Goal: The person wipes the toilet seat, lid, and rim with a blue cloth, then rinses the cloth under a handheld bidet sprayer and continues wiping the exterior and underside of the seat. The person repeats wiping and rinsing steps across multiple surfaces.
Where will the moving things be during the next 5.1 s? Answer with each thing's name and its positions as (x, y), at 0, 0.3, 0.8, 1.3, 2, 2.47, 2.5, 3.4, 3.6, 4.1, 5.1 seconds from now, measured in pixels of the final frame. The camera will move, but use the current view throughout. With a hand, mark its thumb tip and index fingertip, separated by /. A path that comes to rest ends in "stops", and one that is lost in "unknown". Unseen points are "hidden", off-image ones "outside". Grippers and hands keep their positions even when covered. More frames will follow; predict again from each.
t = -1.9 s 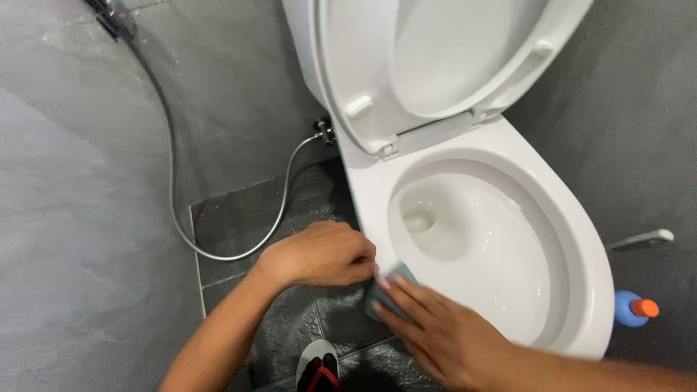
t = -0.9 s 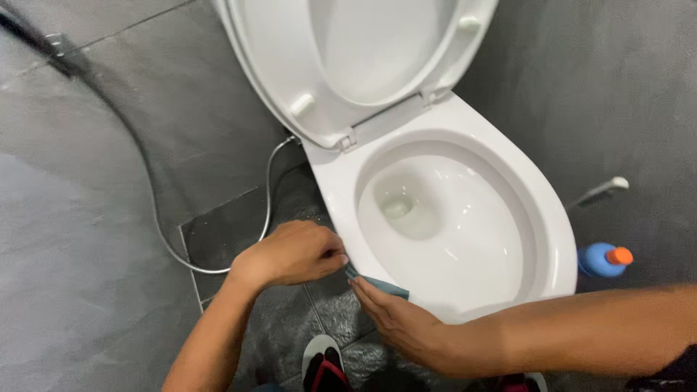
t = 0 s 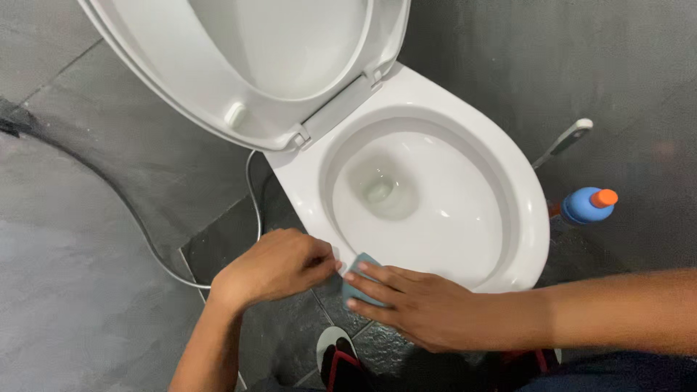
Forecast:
blue cloth: (363, 280) (421, 307) (317, 248) (332, 265) (399, 313) (430, 325) (429, 325) (516, 238) (523, 257) (487, 259) (466, 211)
left hand: (336, 265)/(324, 273) (329, 274)/(317, 280) (312, 260)/(301, 272) (300, 252)/(278, 272) (350, 303)/(337, 304) (376, 303)/(353, 305) (378, 303)/(353, 306) (412, 296)/(388, 296) (408, 301)/(391, 299) (434, 295)/(415, 298) (428, 289)/(414, 288)
right hand: (397, 331)/(351, 306) (474, 341)/(421, 328) (327, 288)/(301, 252) (349, 303)/(313, 271) (434, 363)/(413, 330) (459, 357)/(425, 347) (454, 357)/(421, 345) (530, 268)/(527, 210) (515, 290)/(510, 232) (486, 291)/(455, 258) (486, 234)/(461, 209)

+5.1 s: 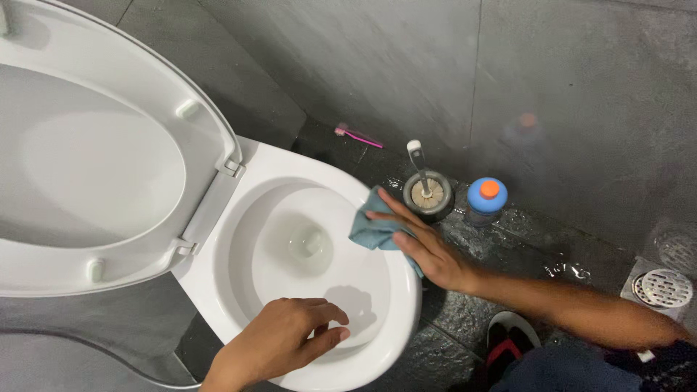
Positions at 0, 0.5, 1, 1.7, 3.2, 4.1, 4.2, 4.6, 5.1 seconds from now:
blue cloth: (378, 225) (396, 290) (393, 260) (407, 359) (397, 200) (344, 174) (323, 169) (321, 169) (272, 169)
left hand: (343, 331)/(340, 328) (339, 330)/(337, 324) (332, 329)/(332, 322) (352, 355)/(337, 359) (358, 283)/(367, 266) (335, 232)/(339, 230) (333, 218)/(334, 209) (287, 185)/(284, 176) (271, 202)/(264, 193)
right hand: (401, 242)/(377, 222) (409, 308)/(388, 278) (408, 282)/(384, 263) (412, 362)/(399, 363) (404, 224)/(407, 191) (340, 185)/(335, 155) (322, 183)/(316, 153) (330, 192)/(308, 158) (283, 173)/(266, 156)

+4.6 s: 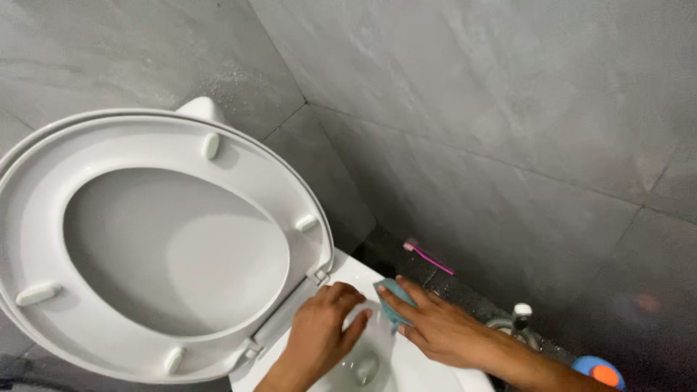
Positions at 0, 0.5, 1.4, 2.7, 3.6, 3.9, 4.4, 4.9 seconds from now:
blue cloth: (393, 302) (339, 282) hidden hidden (348, 254) (368, 260) (284, 334) (374, 277)
left hand: (366, 316)/(363, 304) (337, 321)/(331, 308) (336, 320)/(334, 315) (330, 321)/(326, 317) (303, 359)/(305, 353) (277, 385)/(281, 378) outside/(266, 389) outside/(263, 387)
right hand: (398, 330)/(382, 286) (351, 292)/(335, 266) (335, 259)/(334, 258) (317, 220)/(320, 236) (349, 283)/(343, 259) (377, 288)/(353, 272) (294, 374)/(274, 359) (386, 292)/(362, 274)

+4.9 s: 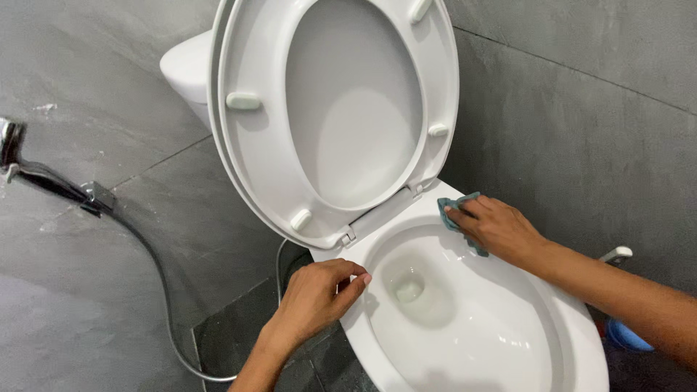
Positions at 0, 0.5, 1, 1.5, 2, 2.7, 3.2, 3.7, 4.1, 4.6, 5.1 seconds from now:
blue cloth: (457, 213) (369, 257) (380, 307) (406, 350) (391, 351) (444, 376) (545, 284) (543, 375) (547, 347) (437, 198) (538, 260)
left hand: (365, 280)/(364, 279) (366, 272)/(364, 274) (365, 269)/(362, 271) (363, 329)/(362, 323) (372, 356)/(361, 345) (400, 366)/(385, 359) outside/(436, 381) outside outside (454, 390)/(452, 379) (442, 378)/(440, 370)
right hand: (466, 230)/(447, 208) (370, 269)/(356, 243) (370, 280)/(371, 253) (400, 354)/(394, 349) (405, 376)/(388, 339) outside/(421, 360) (557, 361)/(550, 324) outside outside/(532, 391) (461, 228)/(435, 223) (555, 307)/(528, 262)

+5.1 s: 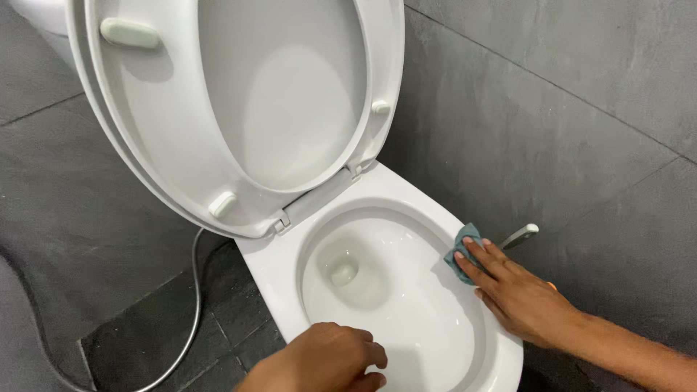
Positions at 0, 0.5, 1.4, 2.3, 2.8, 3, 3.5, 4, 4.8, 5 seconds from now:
blue cloth: (465, 253) (361, 204) (351, 202) (378, 340) (372, 320) (367, 324) (397, 258) (259, 261) (255, 256) (272, 263)
left hand: (379, 381)/(376, 371) (369, 381)/(366, 372) (360, 368)/(358, 355) (359, 361)/(323, 349) (340, 320)/(340, 308) (331, 295)/(332, 296) (215, 244)/(229, 251) (195, 231)/(218, 243) (195, 230)/(220, 236) (202, 230)/(222, 239)
right hand: (479, 296)/(457, 255) (370, 229)/(341, 213) (364, 213)/(349, 200) (369, 340)/(356, 309) (396, 294)/(374, 293) (376, 320)/(371, 308) (405, 248)/(404, 227) (277, 278)/(244, 253) (258, 281)/(257, 268) (281, 322)/(292, 302)

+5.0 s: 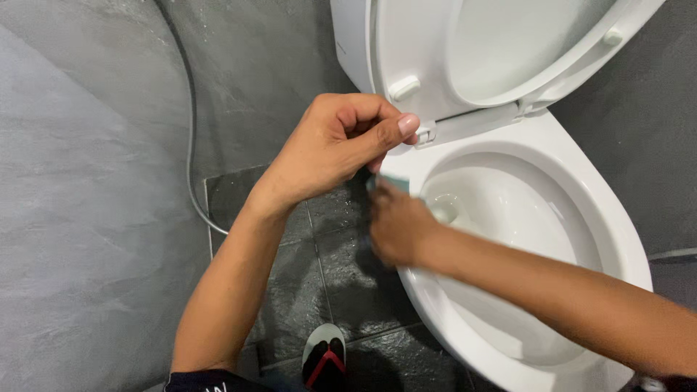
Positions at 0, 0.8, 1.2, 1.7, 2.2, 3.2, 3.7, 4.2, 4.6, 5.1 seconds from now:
blue cloth: (390, 187) (396, 218) (422, 234) (405, 228) (412, 221) (394, 206) (385, 174) (388, 138) (409, 277) (488, 362)
left hand: (411, 122)/(410, 142) (358, 67)/(371, 97) (337, 58)/(354, 87) (379, 178)/(376, 180) (392, 206)/(384, 211) (385, 198)/(380, 206) (371, 149)/(371, 156) (359, 132)/(353, 142) (351, 86)/(358, 104) (319, 68)/(328, 87)
right hand: (379, 245)/(392, 232) (421, 248)/(397, 203) (442, 267)/(412, 214) (427, 263)/(398, 211) (439, 256)/(402, 202) (411, 237)/(388, 187) (392, 195)/(384, 158) (374, 176)/(382, 156) (414, 336)/(403, 309) (457, 360)/(440, 341)

